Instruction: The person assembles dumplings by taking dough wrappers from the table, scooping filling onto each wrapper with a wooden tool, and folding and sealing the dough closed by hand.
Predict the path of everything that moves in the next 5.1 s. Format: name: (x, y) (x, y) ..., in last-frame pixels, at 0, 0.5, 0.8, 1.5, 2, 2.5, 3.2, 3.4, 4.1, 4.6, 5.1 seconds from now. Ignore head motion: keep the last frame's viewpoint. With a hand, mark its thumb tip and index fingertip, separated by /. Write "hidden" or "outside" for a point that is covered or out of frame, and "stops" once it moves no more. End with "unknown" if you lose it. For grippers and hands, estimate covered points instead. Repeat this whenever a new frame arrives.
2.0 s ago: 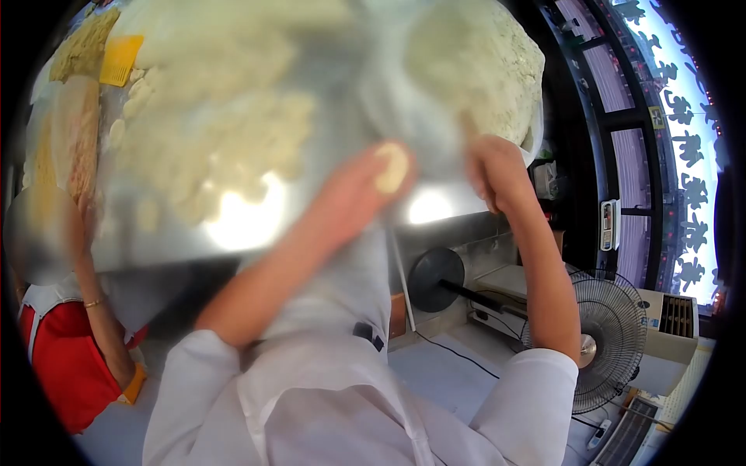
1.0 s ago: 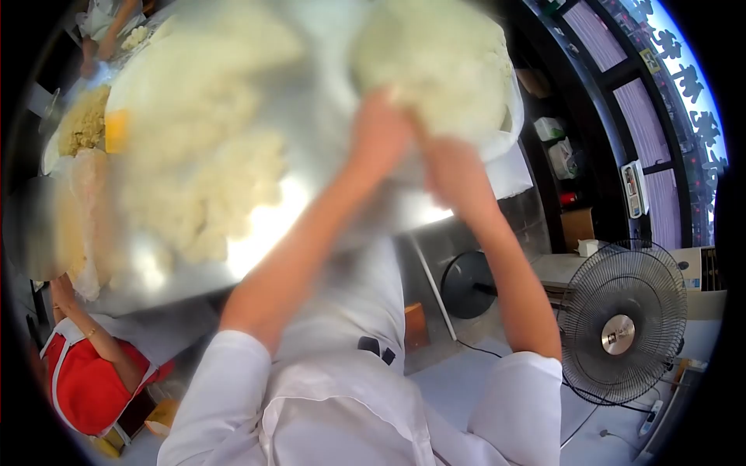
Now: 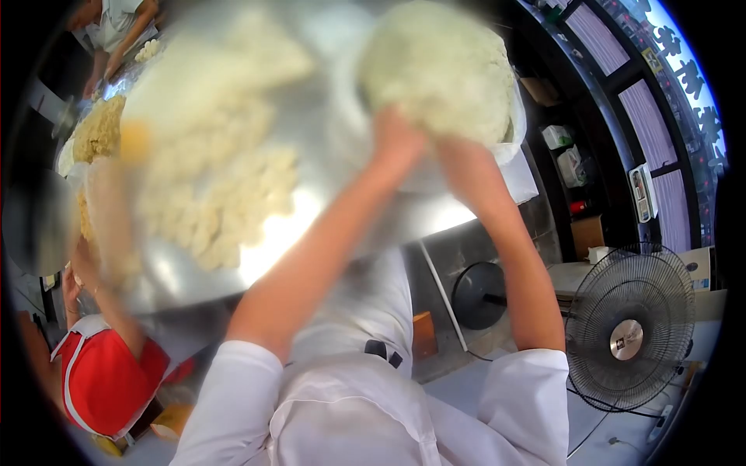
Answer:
flat wooden spatula: (436, 144) (382, 185) (374, 217) (372, 215) (372, 207) (471, 118) (452, 125) (447, 141) (337, 197) (304, 253) (294, 268)
round dough wrapper: (408, 112) (356, 156) (344, 171) (333, 186) (336, 174) (383, 129) (364, 143) (382, 127) (312, 164) (275, 206) (260, 231)
left hand: (414, 130)/(422, 110) (340, 143)/(357, 135) (330, 162)/(340, 146) (327, 183)/(337, 162) (323, 166)/(339, 147) (366, 115)/(385, 107) (343, 130)/(366, 121) (362, 108)/(378, 105) (299, 162)/(312, 149) (268, 207)/(273, 187) (245, 225)/(258, 212)
right hand: (440, 151)/(447, 152) (390, 213)/(389, 192) (370, 236)/(366, 224) (375, 240)/(373, 214) (386, 234)/(382, 202) (474, 123)/(481, 125) (456, 131)/(471, 138) (447, 139)/(457, 161) (355, 234)/(345, 191) (307, 249)/(295, 260) (299, 268)/(294, 285)

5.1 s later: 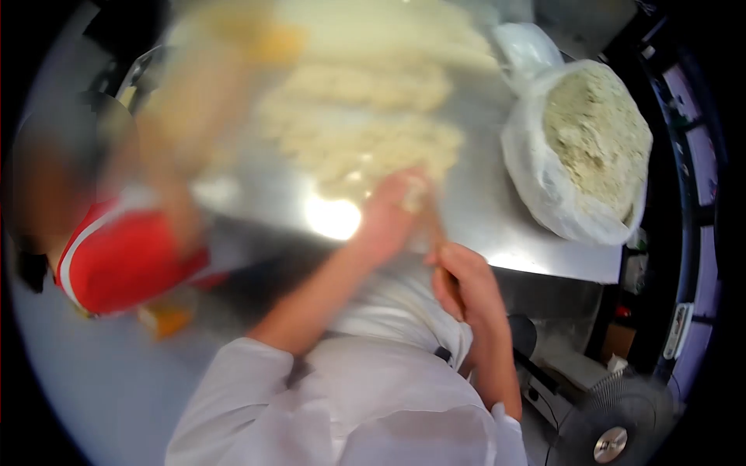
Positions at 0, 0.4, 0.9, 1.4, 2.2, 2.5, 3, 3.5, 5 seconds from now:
flat wooden spatula: (441, 247) (492, 211) (492, 207) (497, 214) (525, 279) (524, 264) (593, 247) (631, 180) (627, 194)
round dough wrapper: (414, 193) (293, 175) hidden hidden hidden hidden hidden hidden hidden
round dough wrapper: hidden hidden hidden (419, 142) hidden hidden (485, 226) (487, 259) (548, 172)
left hand: (405, 180)/(419, 175) (281, 164)/(292, 153) (347, 107)/(349, 86) (423, 151)/(421, 133) (512, 237)/(511, 192) (493, 218)/(496, 190) (479, 216)/(472, 212) (491, 246)/(497, 244) (546, 158)/(555, 156)
right hand: (447, 249)/(431, 262) (493, 211)/(479, 216) (482, 211)/(477, 210) (488, 217)/(483, 212) (518, 277)/(514, 274) (514, 270)/(508, 264) (589, 261)/(591, 248) (635, 191)/(635, 178) (628, 202)/(632, 206)

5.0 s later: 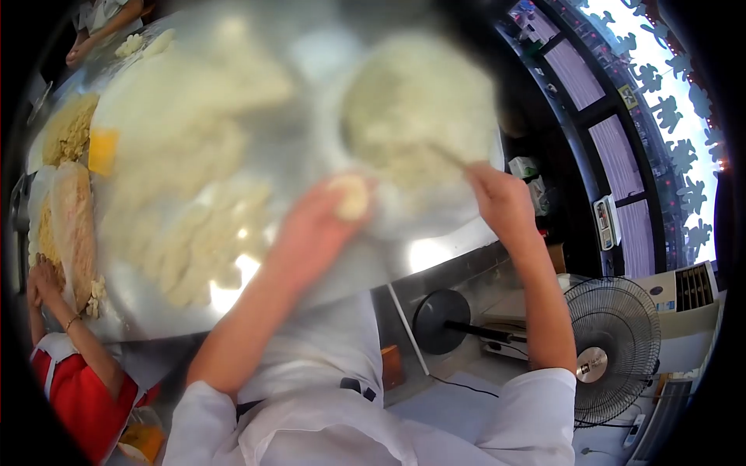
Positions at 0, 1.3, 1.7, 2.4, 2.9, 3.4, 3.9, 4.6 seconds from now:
flat wooden spatula: (464, 167) (403, 197) (425, 227) (451, 211) (453, 163) (454, 180) (450, 193) (469, 184)
round dough wrapper: (349, 197) (380, 177) (370, 187) (371, 208) (355, 224) (347, 225) (349, 216) (378, 189)
left hand: (337, 187)/(355, 172) (395, 193)/(390, 160) (357, 179)/(371, 165) (354, 200)/(367, 184) (334, 202)/(360, 198) (326, 206)/(353, 202) (330, 197)/(356, 191) (376, 191)/(381, 172)
right hand: (468, 175)/(476, 176) (402, 221)/(408, 220) (420, 246)/(412, 236) (462, 237)/(457, 214) (469, 178)/(467, 173) (470, 200)/(466, 192) (461, 202)/(460, 205) (474, 192)/(478, 196)

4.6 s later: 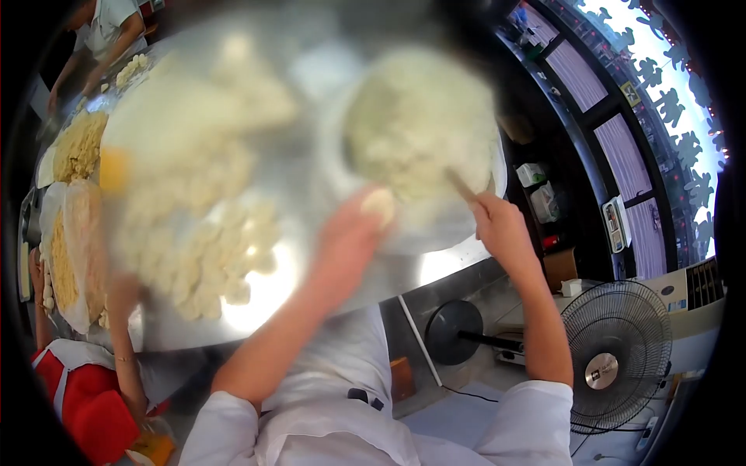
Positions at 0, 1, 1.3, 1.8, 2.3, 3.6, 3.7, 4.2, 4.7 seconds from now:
flat wooden spatula: (470, 197) (400, 250) (361, 278) (320, 301) (307, 301) (377, 271) (402, 250) (423, 257) (340, 317)
round dough wrapper: (378, 207) (343, 212) (324, 229) (273, 252) (272, 269) (241, 283) (216, 293) hidden hidden
left hand: (375, 210)/(381, 190) (315, 202)/(344, 191) (311, 229)/(321, 205) (270, 256)/(274, 227) (251, 264)/(271, 245) (216, 282)/(235, 259) (199, 293)/(207, 267) (165, 307)/(153, 295) (132, 222)/(121, 212)
right hand: (474, 205)/(479, 209) (395, 268)/(383, 257) (352, 298)/(360, 261) (331, 326)/(322, 288) (323, 321)/(303, 289) (372, 294)/(375, 265) (391, 274)/(394, 246) (428, 251)/(411, 256) (336, 319)/(328, 323)

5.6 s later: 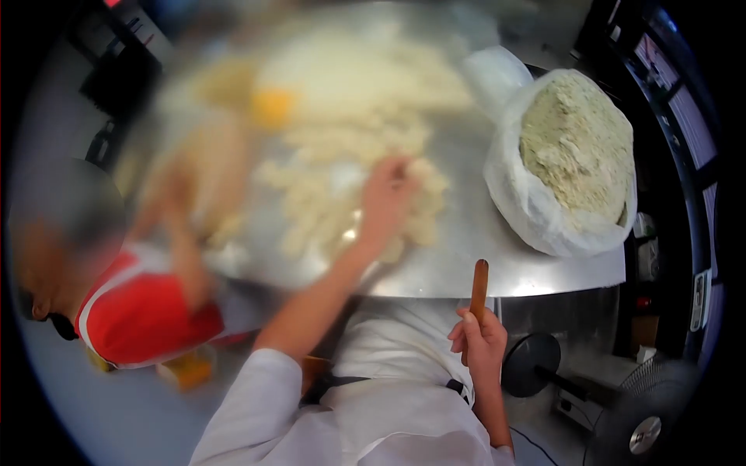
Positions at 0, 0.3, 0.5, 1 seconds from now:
flat wooden spatula: (476, 310) (498, 322) (505, 322) (512, 310)
round dough wrapper: (414, 170) (480, 252) (485, 255) hidden
left hand: (417, 178)/(412, 163) (471, 258)/(477, 236) (490, 230)/(483, 199) (501, 257)/(499, 226)
right hand: (469, 314)/(460, 314) (490, 325)/(482, 323) (496, 326)/(488, 325) (504, 316)/(495, 313)

